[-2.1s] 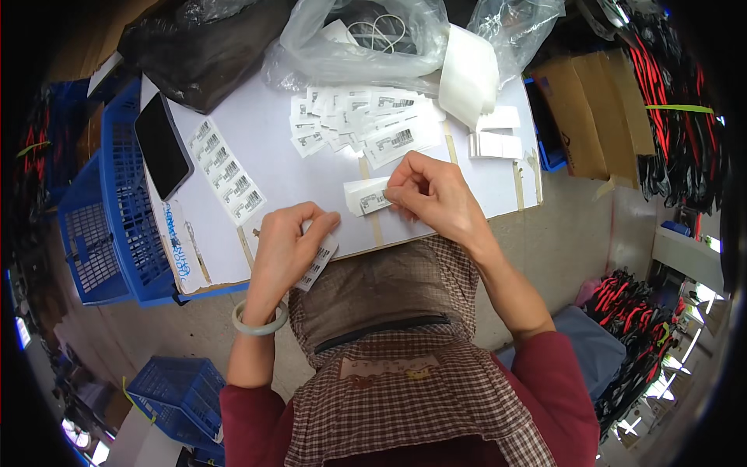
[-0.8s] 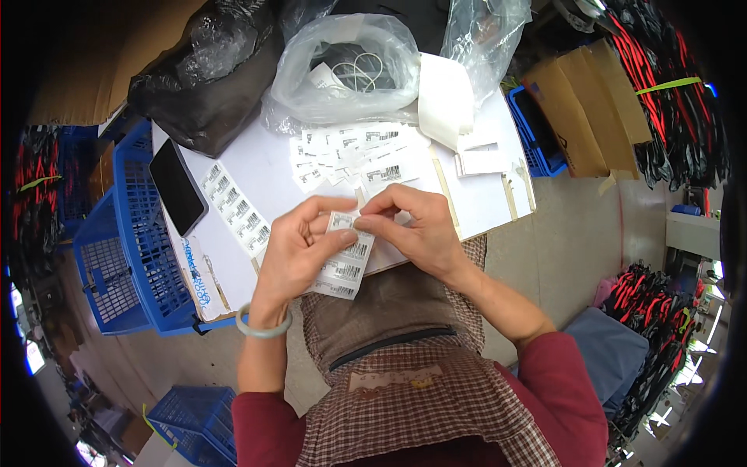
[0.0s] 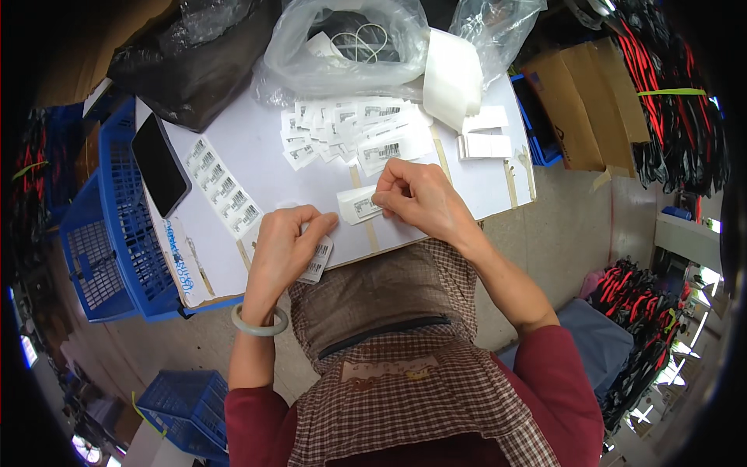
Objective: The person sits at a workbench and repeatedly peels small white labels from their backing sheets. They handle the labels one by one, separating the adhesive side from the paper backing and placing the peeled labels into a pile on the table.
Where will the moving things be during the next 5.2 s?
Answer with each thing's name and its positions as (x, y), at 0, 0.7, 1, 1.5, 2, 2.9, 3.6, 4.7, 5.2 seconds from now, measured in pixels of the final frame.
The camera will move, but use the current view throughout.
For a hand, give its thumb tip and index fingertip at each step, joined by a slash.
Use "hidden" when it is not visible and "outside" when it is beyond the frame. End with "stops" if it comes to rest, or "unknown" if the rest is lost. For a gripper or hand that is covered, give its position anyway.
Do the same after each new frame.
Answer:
barcode label backing strip: (315, 259) (336, 203) (334, 211) (336, 229) (305, 258) (297, 189) (343, 214) (273, 201) (289, 187)
small barcode label: (368, 207) (372, 163) (382, 156) (382, 156) (382, 156) (382, 156) hidden hidden hidden
small barcode label: hidden hidden (336, 198) (340, 218) (377, 206) (365, 205) hidden (379, 156) (379, 156)
small barcode label: hidden hidden hidden hidden hidden hidden (345, 200) (366, 207) (367, 205)
left hand: (330, 218)/(321, 234) (360, 166)/(334, 179) (343, 165)/(348, 174) (342, 224)/(340, 206) (315, 235)/(318, 237) (354, 206)/(329, 225) (348, 176)/(355, 166) (339, 211)/(324, 228) (356, 206)/(326, 226)
right hand: (381, 198)/(388, 198) (374, 158)/(397, 139) (350, 211)/(366, 191) (360, 230)/(363, 210) (394, 201)/(397, 197) (377, 202)/(386, 195) (357, 202)/(369, 181) (380, 199)/(386, 201) (379, 198)/(385, 197)

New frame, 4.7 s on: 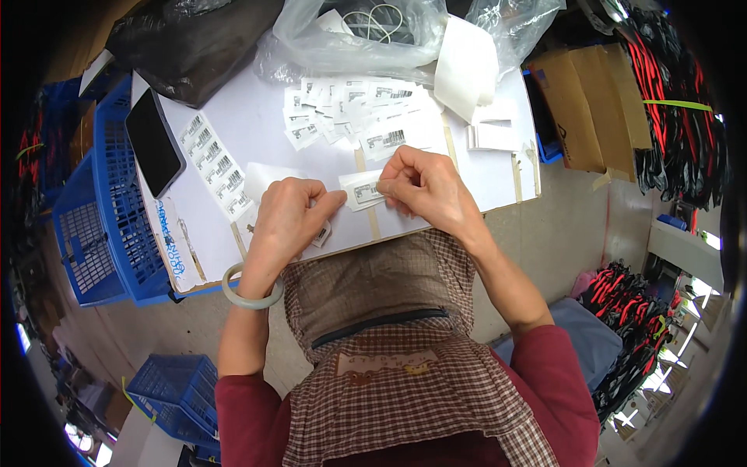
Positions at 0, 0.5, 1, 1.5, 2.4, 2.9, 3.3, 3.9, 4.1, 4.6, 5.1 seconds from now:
barcode label backing strip: (271, 182) (288, 168) (301, 114) (339, 228) (254, 201) (266, 186) (266, 146) (398, 143) (409, 115) (484, 87) (461, 45)
small barcode label: (369, 193) (369, 190) (378, 139) (388, 139) (388, 139) (388, 139) hidden hidden hidden hidden hidden
small barcode label: hidden hidden hidden (350, 195) (368, 195) (369, 193) (388, 147) hidden hidden hidden hidden
left hand: (339, 195)/(322, 212) (357, 191)/(325, 210) (370, 148)/(340, 163) (341, 200)/(350, 181) (338, 199)/(331, 219) (351, 189)/(331, 223) (354, 155)/(329, 180) (423, 196)/(427, 169) (420, 168)/(439, 134) (412, 121)/(425, 106) (444, 67)/(443, 50)
right hand: (383, 185)/(389, 187) (382, 183)/(388, 183) (392, 136)/(421, 128) (371, 204)/(370, 187) (381, 186)/(387, 188) (382, 184)/(388, 186) (401, 149)/(410, 149) (431, 105)/(420, 101) (551, 66)/(527, 56) (481, 83)/(479, 78) (459, 46)/(476, 60)

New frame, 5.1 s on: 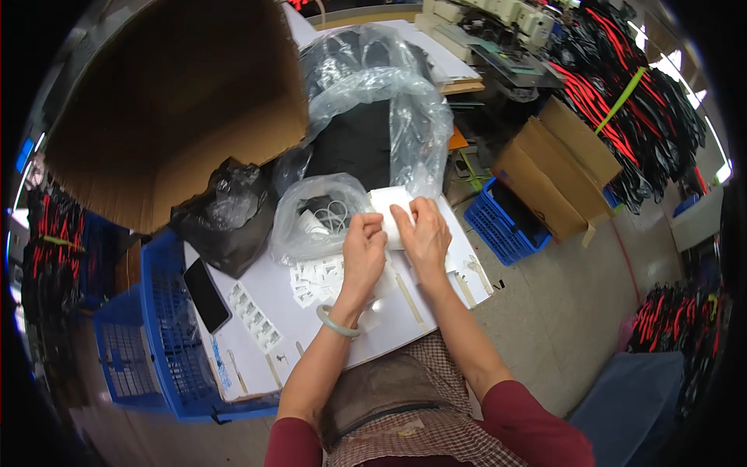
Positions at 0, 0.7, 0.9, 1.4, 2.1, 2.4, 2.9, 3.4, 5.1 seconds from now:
barcode label backing strip: (391, 212) (406, 218) stops
barcode label backing strip: (254, 318) (252, 321) (254, 326) (256, 326) (259, 363) (270, 377) (298, 376) (342, 375) hidden
small barcode label: hidden hidden hidden hidden hidden hidden hidden (347, 365) (362, 298)
left hand: (385, 232)/(383, 219) (259, 369)/(261, 366) (270, 364)/(278, 362) (274, 363)/(282, 363) (275, 349)/(284, 344) (293, 363)/(300, 360) (317, 372)/(315, 370) (356, 369)/(350, 354) (354, 300)/(341, 311)
right hand: (395, 210)/(411, 214) (282, 334)/(271, 325) (285, 335)/(270, 327) (281, 340)/(273, 326) (264, 328)/(271, 323) (282, 346)/(293, 345) (309, 357)/(314, 364) (371, 344)/(370, 337) (376, 289)/(387, 280)

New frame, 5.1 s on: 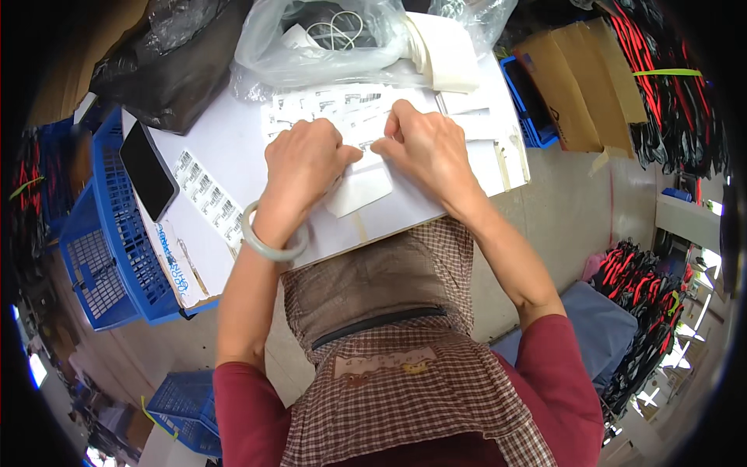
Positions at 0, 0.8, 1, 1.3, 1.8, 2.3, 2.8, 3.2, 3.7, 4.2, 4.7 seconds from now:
barcode label backing strip: hidden (296, 262) (300, 260) (304, 258) (310, 231) (317, 202) (337, 232) (301, 259) (307, 252) (315, 220) (324, 189)
small barcode label: hidden (385, 155) (363, 193) (356, 195) (356, 192) (377, 139) (378, 140) (378, 140) (378, 140) (378, 140) hidden
small barcode label: hidden hidden hidden hidden hidden hidden (337, 199) (359, 195) (354, 194) (355, 190) (367, 141)
left hand: (352, 152)/(331, 167) (305, 235)/(303, 231) (311, 222)/(314, 225) (320, 211)/(317, 223) (348, 188)/(325, 205) (352, 151)/(342, 165) (330, 213)/(321, 208) (311, 218)/(311, 223) (328, 201)/(317, 218) (344, 190)/(320, 208) (356, 152)/(331, 162)
right hand: (385, 138)/(402, 128) (397, 169)/(401, 163) (380, 185)/(387, 186) (373, 187)/(379, 189) (369, 187)/(377, 183) (386, 150)/(404, 142) (369, 186)/(372, 180) (374, 187)/(382, 188) (368, 185)/(376, 187) (366, 183)/(374, 183) (379, 138)/(396, 130)

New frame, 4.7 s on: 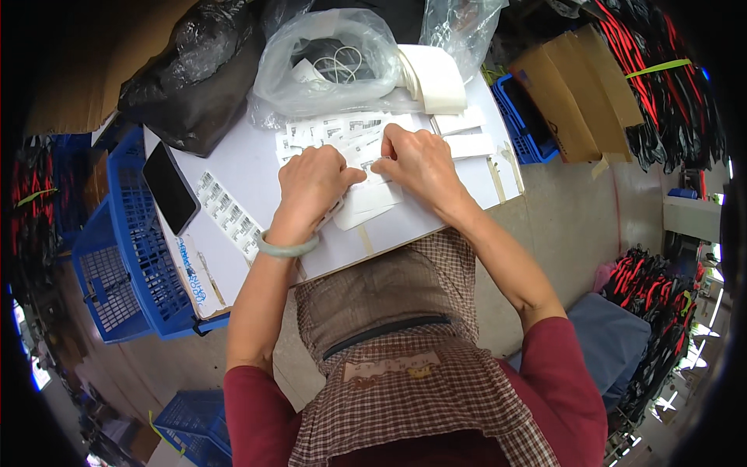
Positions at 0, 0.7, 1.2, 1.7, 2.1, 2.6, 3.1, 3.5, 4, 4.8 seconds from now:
barcode label backing strip: (331, 212) (319, 215) (331, 253) (315, 265) (332, 253) (334, 251) (326, 210) (330, 223) (299, 259) (277, 213)
small barcode label: (369, 167) (366, 152) (370, 161) (370, 161) (370, 161) (370, 161) hidden hidden hidden hidden
small barcode label: hidden hidden (316, 230) (376, 187) (367, 198) (365, 199) (361, 164) (370, 163) stops
small barcode label: hidden hidden hidden hidden hidden hidden hidden (327, 211) (370, 202) (361, 213)
left hand: (359, 177)/(337, 187) (333, 169)/(333, 189) (326, 237)/(325, 217) (321, 233)/(321, 238) (347, 203)/(332, 227) (352, 204)/(332, 226) (352, 171)/(331, 184) (335, 208)/(341, 197) (311, 244)/(313, 242) (344, 212)/(325, 228)
right hand: (379, 163)/(394, 156) (379, 154)/(392, 147) (341, 229)/(340, 215) (394, 180)/(397, 181) (381, 193)/(388, 196) (380, 192)/(386, 191) (376, 154)/(391, 148) (349, 214)/(351, 202) (389, 192)/(393, 192) (372, 205)/(379, 205)

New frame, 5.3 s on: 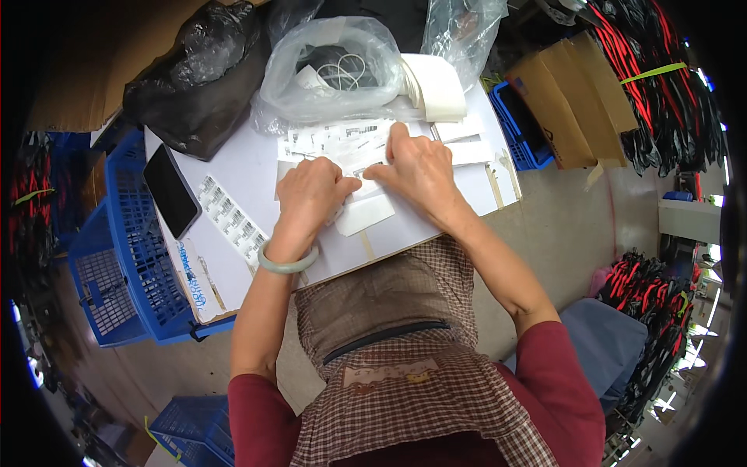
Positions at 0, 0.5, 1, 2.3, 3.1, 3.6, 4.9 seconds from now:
barcode label backing strip: (286, 175) (315, 259) (260, 260) (325, 165) (427, 79) (433, 89) (433, 89)
barcode label backing strip: (232, 218) (232, 218) (232, 218) (232, 218) (232, 218) (236, 220) (295, 262)
small barcode label: hidden (323, 219) (366, 214) hidden (376, 176) (376, 176) hidden
left hand: (354, 183)/(333, 199) (328, 219)/(333, 213) (330, 236)/(330, 249) (380, 200)/(370, 191) (290, 246)/(246, 221) (251, 284)/(255, 279) (296, 234)/(303, 226)
right hand: (377, 171)/(398, 158) (349, 222)/(346, 210) (384, 208)/(387, 208) (385, 174)/(390, 178) (407, 97)/(441, 55) (275, 239)/(263, 231) (287, 213)/(293, 199)

